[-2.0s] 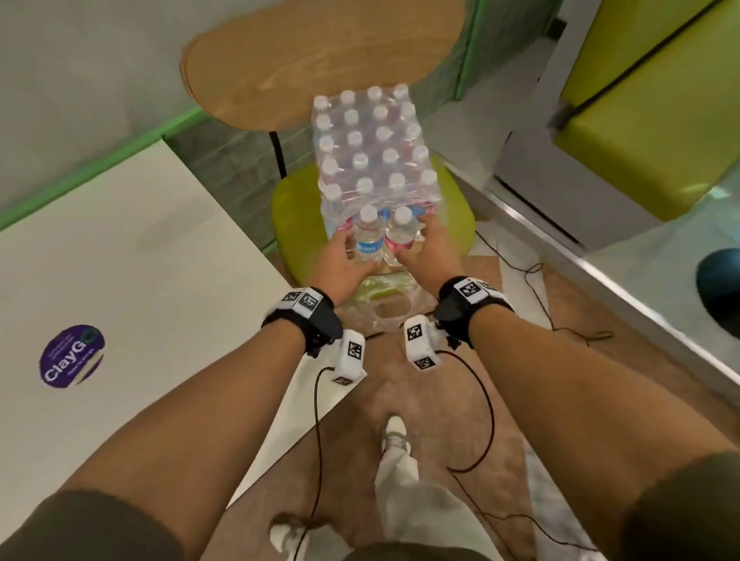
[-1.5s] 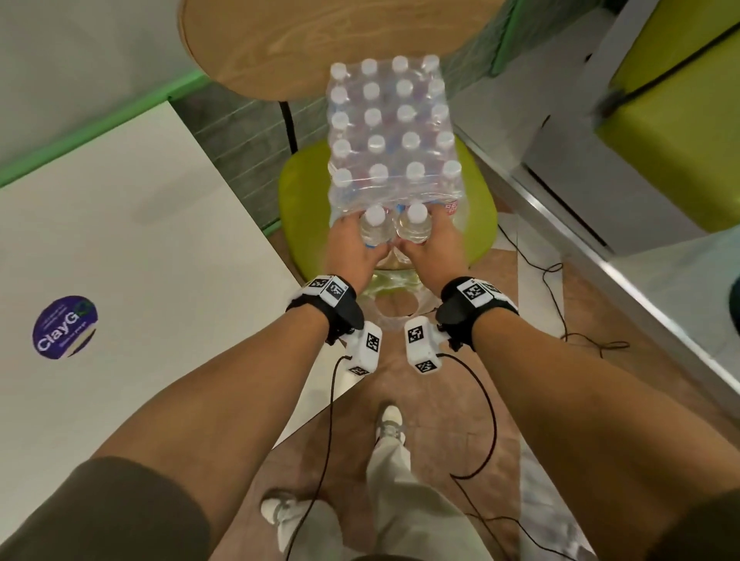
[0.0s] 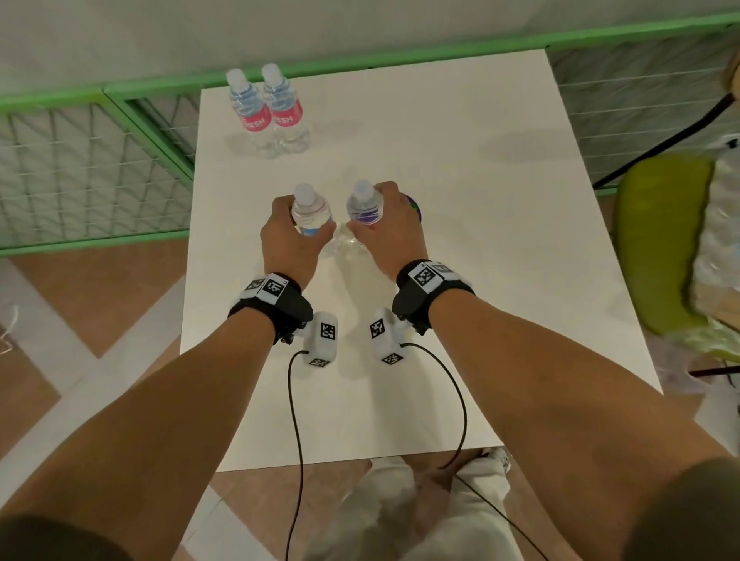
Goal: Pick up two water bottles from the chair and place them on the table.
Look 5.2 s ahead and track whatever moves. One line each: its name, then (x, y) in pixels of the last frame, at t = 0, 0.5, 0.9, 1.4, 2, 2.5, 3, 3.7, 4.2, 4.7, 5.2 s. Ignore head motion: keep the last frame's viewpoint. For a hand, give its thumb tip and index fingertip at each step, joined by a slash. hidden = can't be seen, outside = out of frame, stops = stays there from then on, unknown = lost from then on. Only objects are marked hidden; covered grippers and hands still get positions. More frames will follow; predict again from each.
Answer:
small water bottle: (726, 268) (726, 268) (726, 268) outside (736, 281) (725, 291) (413, 282) (308, 253) (339, 264) stops
small water bottle: outside outside outside outside outside outside (525, 276) (365, 250) (383, 259) stops
left hand: (331, 223)/(303, 206) (366, 247)/(314, 252) (722, 331)/(706, 329) outside outside outside (461, 296)/(428, 272) (333, 262)/(299, 242) (500, 284)/(491, 270) outside outside
right hand: (351, 224)/(374, 199) (449, 215)/(460, 208) (737, 281)/(730, 293) outside outside outside (510, 295)/(537, 269) (352, 269)/(376, 236) (566, 233)/(564, 235) outside outside

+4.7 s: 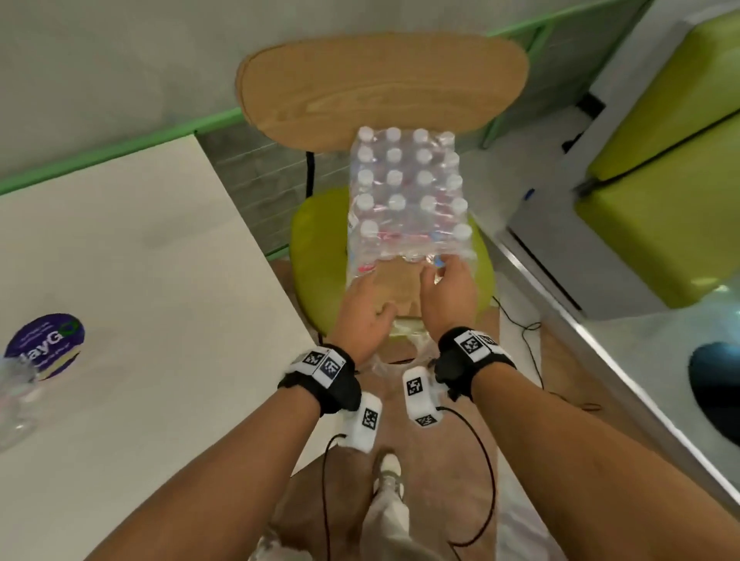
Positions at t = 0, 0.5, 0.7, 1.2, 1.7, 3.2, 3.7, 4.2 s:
small water bottle: (367, 249) (371, 253) (375, 256) (374, 292) (106, 421) outside stops
small water bottle: (451, 251) (448, 257) (447, 255) (415, 270) (208, 354) outside stops
small water bottle: (395, 216) (395, 216) (395, 216) (395, 216) (395, 216) (395, 216) (395, 216) (390, 232)
left hand: (390, 304)/(381, 273) (394, 260)/(359, 254) (392, 263)/(365, 252) (392, 307)/(365, 276) (129, 418)/(86, 409) (180, 448)/(176, 449) (412, 283)/(407, 261) (404, 245)/(394, 248)
right hand: (431, 263)/(438, 258) (439, 266)/(457, 274) (432, 263)/(454, 270) (403, 278)/(422, 288) (175, 391)/(204, 370) (182, 369)/(191, 381) (421, 277)/(427, 260) (414, 247)/(423, 259)

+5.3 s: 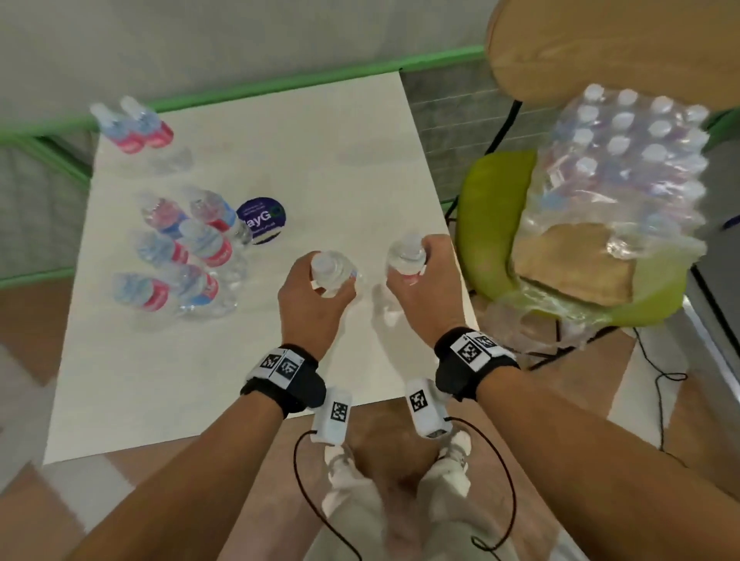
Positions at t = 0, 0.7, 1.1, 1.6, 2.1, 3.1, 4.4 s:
small water bottle: (332, 273) (151, 325) (165, 322) stops
small water bottle: (406, 261) (225, 275) stops
small water bottle: (567, 189) (567, 189) (567, 189) (567, 189) (569, 192) (519, 269) (263, 212)
small water bottle: (665, 217) (665, 217) (665, 217) (665, 217) (654, 218) (560, 247) (306, 200)
left hand: (354, 279)/(331, 260) (170, 323)/(140, 315) (242, 354)/(225, 366) (523, 304)/(523, 303) (593, 220)/(572, 242) (539, 289)/(513, 257) (281, 215)/(253, 204)
right hand: (393, 273)/(416, 251) (198, 292)/(217, 266) (252, 273)/(273, 259) (575, 267)/(571, 281) (629, 240)/(642, 249) (540, 258)/(567, 256) (299, 220)/(320, 195)

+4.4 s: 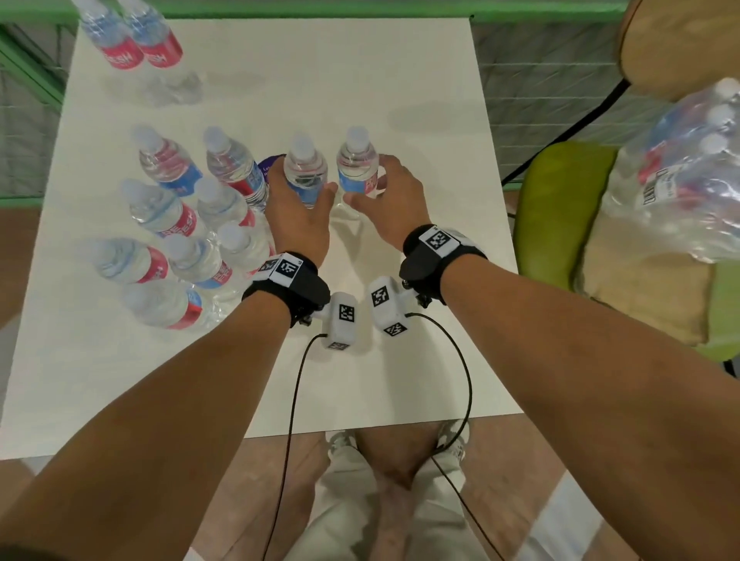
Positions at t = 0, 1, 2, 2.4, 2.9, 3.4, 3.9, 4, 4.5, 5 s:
small water bottle: (732, 177) (732, 177) (682, 217) (693, 269) (527, 273) (315, 223) (305, 205) (305, 206) (310, 217) (310, 217)
small water bottle: outside outside (724, 206) (707, 230) (601, 277) (388, 216) (366, 197) (367, 197) (369, 212) (369, 212)
left hand: (329, 185)/(293, 164) (720, 266)/(692, 269) (654, 254)/(627, 261) (712, 289)/(696, 263) (553, 291)/(536, 255) (342, 234)/(309, 210) (326, 216)/(287, 186) (328, 217)/(283, 184) (601, 264)/(606, 252) (708, 288)/(675, 281)
right hand: (348, 194)/(375, 165) (734, 264)/(725, 270) (720, 246)/(717, 240) (692, 280)/(684, 264) (592, 276)/(620, 275) (366, 236)/(392, 202) (338, 214)/(374, 181) (337, 217)/(376, 182) (552, 249)/(553, 269) (730, 276)/(714, 282)

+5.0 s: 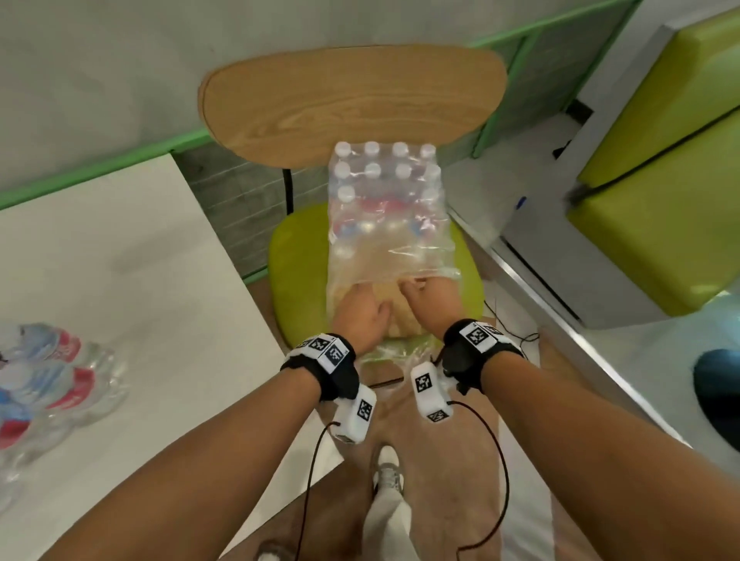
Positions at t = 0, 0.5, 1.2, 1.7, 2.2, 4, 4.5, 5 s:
small water bottle: (346, 216) (346, 220) (364, 250) (292, 359) (39, 496) hidden hidden hidden
small water bottle: (424, 217) (422, 221) (409, 235) (357, 318) (152, 415) hidden hidden hidden
small water bottle: (372, 186) (372, 186) (372, 186) (372, 186) (372, 186) (372, 186) (376, 207) (368, 258)
small water bottle: (402, 187) (402, 187) (402, 187) (402, 187) (402, 187) (402, 187) (402, 191) (392, 207)
left hand: (389, 299)/(378, 300) (372, 311)/(372, 282) (367, 314)/(359, 298) (313, 377)/(286, 352) (77, 496)/(19, 493) unknown
right hand: (404, 281)/(410, 285) (418, 281)/(420, 282) (444, 310)/(427, 283) (341, 336)/(363, 334) (120, 456)/(153, 432) (412, 263)/(412, 259) (436, 287)/(413, 241) (414, 241)/(416, 220)

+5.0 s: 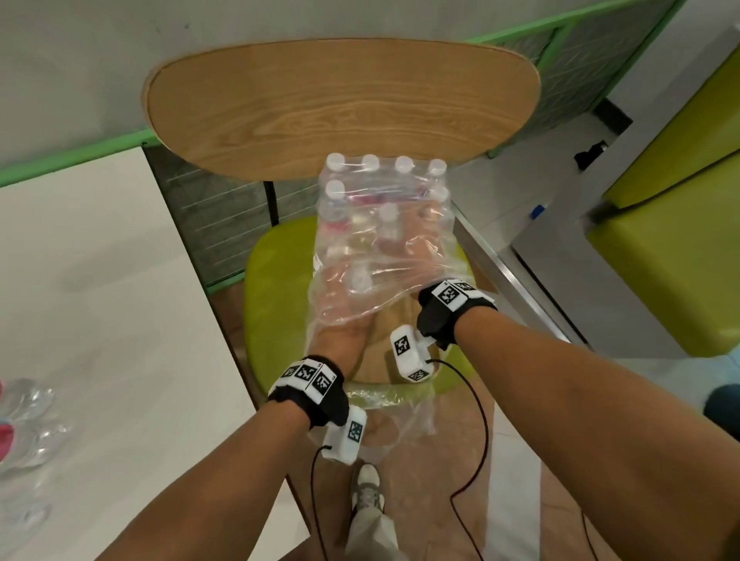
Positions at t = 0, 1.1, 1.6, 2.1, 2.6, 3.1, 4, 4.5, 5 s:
small water bottle: (357, 291) (29, 526) outside outside outside hidden hidden hidden hidden
small water bottle: (390, 232) (150, 466) (69, 461) (73, 454) (73, 454) hidden hidden hidden hidden
small water bottle: (335, 211) (335, 211) (335, 211) (335, 211) (335, 211) (335, 211) (340, 218) (352, 244) (358, 269)
small water bottle: (437, 212) (437, 212) (437, 212) (437, 212) (437, 212) (437, 212) (435, 218) (425, 217) (412, 258)
left hand: (363, 331)/(368, 315) (56, 537)/(11, 503) outside outside (177, 525)/(190, 504) (372, 323)/(372, 330) (359, 323)/(358, 318) (345, 342)/(356, 299) (358, 339)/(362, 330)
right hand: (412, 278)/(417, 251) (102, 503)/(139, 463) (16, 510)/(59, 447) outside/(61, 424) (222, 445)/(227, 445) (397, 321)/(399, 332) (432, 340)/(423, 309) (427, 303)/(422, 288) (439, 358)/(421, 317)

